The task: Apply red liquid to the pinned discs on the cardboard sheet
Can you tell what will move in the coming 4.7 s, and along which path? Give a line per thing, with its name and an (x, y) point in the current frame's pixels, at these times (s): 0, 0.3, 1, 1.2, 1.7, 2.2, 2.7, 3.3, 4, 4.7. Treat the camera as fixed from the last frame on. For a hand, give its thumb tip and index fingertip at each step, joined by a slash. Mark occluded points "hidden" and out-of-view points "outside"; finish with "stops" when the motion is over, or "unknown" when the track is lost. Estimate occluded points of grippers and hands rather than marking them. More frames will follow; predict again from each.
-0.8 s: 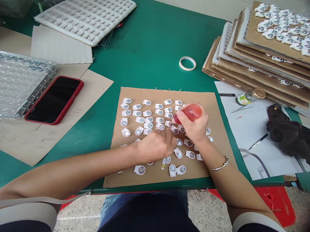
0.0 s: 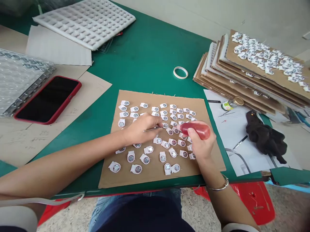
red liquid squeeze bottle: (194, 130) (191, 130) (189, 129) (188, 130) (187, 132) (188, 132) (187, 133) (186, 132) (206, 120) (191, 104)
thin metal tool with yellow end: (153, 129) (153, 131) (152, 131) (153, 131) (153, 131) (153, 131) (153, 130) (152, 128) (150, 121) (143, 133)
left hand: (160, 128)/(161, 131) (159, 129)/(162, 131) (159, 130)/(162, 131) (159, 129)/(161, 131) (160, 130)/(162, 131) (160, 129)/(161, 131) (160, 129)/(162, 131) (160, 128)/(162, 130) (162, 122)/(162, 123) (150, 129)/(153, 129)
right hand: (189, 128)/(192, 122) (184, 128)/(188, 123) (182, 129)/(186, 123) (181, 130)/(185, 124) (179, 133)/(184, 126) (179, 132)/(184, 125) (179, 133)/(183, 126) (177, 133)/(182, 126) (205, 117)/(200, 113) (189, 98)/(187, 99)

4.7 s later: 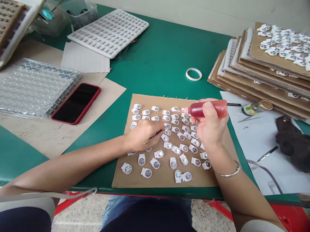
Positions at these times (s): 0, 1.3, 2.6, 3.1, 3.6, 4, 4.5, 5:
red liquid squeeze bottle: (206, 110) (181, 119) (184, 116) (183, 118) (197, 126) (193, 129) (191, 129) (189, 131)
thin metal tool with yellow end: (154, 136) (162, 162) (161, 160) (162, 155) (153, 132) stops
left hand: (161, 132)/(164, 133) (165, 140)/(164, 144) (163, 140)/(164, 143) (160, 137)/(163, 141) (161, 130)/(161, 134) stops
right hand: (204, 103)/(202, 103) (171, 118)/(176, 117) (174, 115)/(179, 115) (171, 118)/(177, 117) (190, 126)/(195, 117) (186, 129)/(191, 122) (184, 130)/(189, 122) (180, 132)/(187, 124)

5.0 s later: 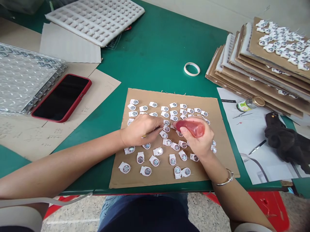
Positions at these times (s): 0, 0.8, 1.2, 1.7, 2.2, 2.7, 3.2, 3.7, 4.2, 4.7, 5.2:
red liquid squeeze bottle: (190, 128) (191, 128) (190, 128) (188, 128) (187, 129) (187, 128) (235, 107) (222, 96) (222, 97) (200, 107) (193, 109)
thin metal tool with yellow end: (153, 131) (152, 130) (152, 128) (151, 124) (151, 122) (151, 122) (151, 114) (165, 124) (165, 125) (173, 149) (173, 151)
left hand: (159, 128)/(160, 132) (161, 128)/(161, 131) (160, 127)/(162, 130) (160, 126)/(162, 126) (160, 125)/(162, 126) (160, 124)/(162, 126) (167, 120)/(166, 120) (172, 122)/(174, 124) (170, 122)/(172, 124) (172, 129)/(173, 133) (174, 130)/(174, 135)
right hand: (181, 129)/(188, 121) (183, 127)/(188, 120) (182, 128)/(187, 121) (180, 128)/(185, 121) (179, 128)/(185, 121) (179, 128)/(185, 121) (244, 98)/(220, 102) (234, 86)/(217, 93) (231, 88)/(217, 93) (192, 103)/(194, 103) (183, 108)/(188, 107)

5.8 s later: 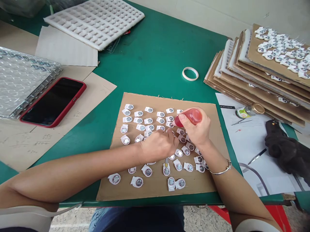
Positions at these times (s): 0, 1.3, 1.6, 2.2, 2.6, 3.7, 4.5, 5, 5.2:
red liquid squeeze bottle: (188, 117) (191, 116) (195, 115) (200, 129) (197, 129) (196, 131) (195, 132) (194, 131) (193, 131)
thin metal tool with yellow end: (167, 160) (165, 155) (161, 142) (159, 134) (160, 135) (159, 132) (159, 128) (158, 126) (158, 125)
left hand: (169, 139)/(169, 142) (163, 135)/(166, 139) (161, 132)/(164, 135) (164, 130)/(166, 133) (164, 130)/(165, 133) (165, 130)/(166, 132) (166, 129)/(167, 130) stops
right hand: (179, 115)/(184, 114) (180, 115)/(187, 114) (185, 113)/(191, 111) (193, 128)/(197, 123) (190, 127)/(195, 122) (188, 130)/(194, 124) (187, 132)/(193, 124) stops

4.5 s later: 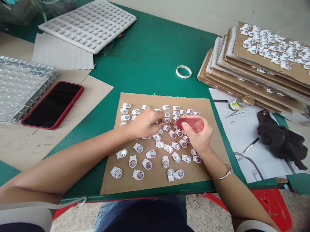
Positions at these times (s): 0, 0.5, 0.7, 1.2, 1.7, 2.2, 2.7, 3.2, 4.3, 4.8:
red liquid squeeze bottle: (190, 124) (188, 124) (187, 124) (187, 124) (214, 110) (210, 92) (212, 100) (222, 109) (196, 106) (184, 114)
thin metal tool with yellow end: (155, 124) (155, 122) (154, 121) (156, 120) (154, 114) (149, 83) (151, 90) (151, 104) (154, 143) (161, 167)
cardboard sheet with pinned discs: (165, 138) (165, 138) (165, 138) (165, 138) (165, 138) (168, 138) (166, 140) (162, 159) (163, 156) (163, 156)
left hand: (162, 124)/(164, 125) (163, 123)/(164, 125) (163, 123)/(165, 124) (162, 123)/(164, 125) (164, 116)/(164, 118) (162, 89)/(158, 89) (164, 94)/(159, 94) (162, 109)/(160, 110) (159, 139)/(163, 139) (160, 145)/(162, 148)
right hand: (182, 125)/(187, 118) (181, 125)/(186, 118) (180, 125)/(185, 118) (180, 124)/(185, 117) (216, 104)/(209, 104) (223, 79)/(211, 87) (221, 85)/(211, 94) (236, 95)/(220, 105) (202, 95)/(190, 103) (174, 113)/(175, 114)

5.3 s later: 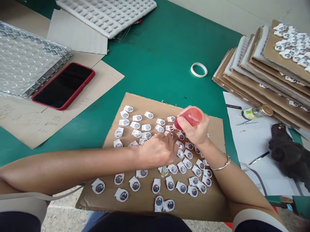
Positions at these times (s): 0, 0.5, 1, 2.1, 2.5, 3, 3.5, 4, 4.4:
red liquid squeeze bottle: (188, 119) (188, 119) (188, 118) (191, 116) (209, 110) (206, 134) (200, 135) stops
thin metal tool with yellow end: (164, 169) (164, 169) (164, 169) (163, 168) (158, 144) (158, 138) stops
left hand: (171, 144)/(169, 146) (171, 144)/(169, 147) (171, 143)/(168, 148) (168, 143)/(168, 147) (165, 136)/(165, 140) (168, 134)/(167, 137) (167, 135)/(167, 139) stops
right hand: (177, 119)/(179, 117) (177, 118)/(180, 118) (178, 117)/(181, 118) (179, 116)/(184, 116) (195, 111)/(197, 106) (197, 133)/(202, 126) (191, 135)/(196, 127) (189, 135)/(194, 127) (189, 136)/(194, 129)

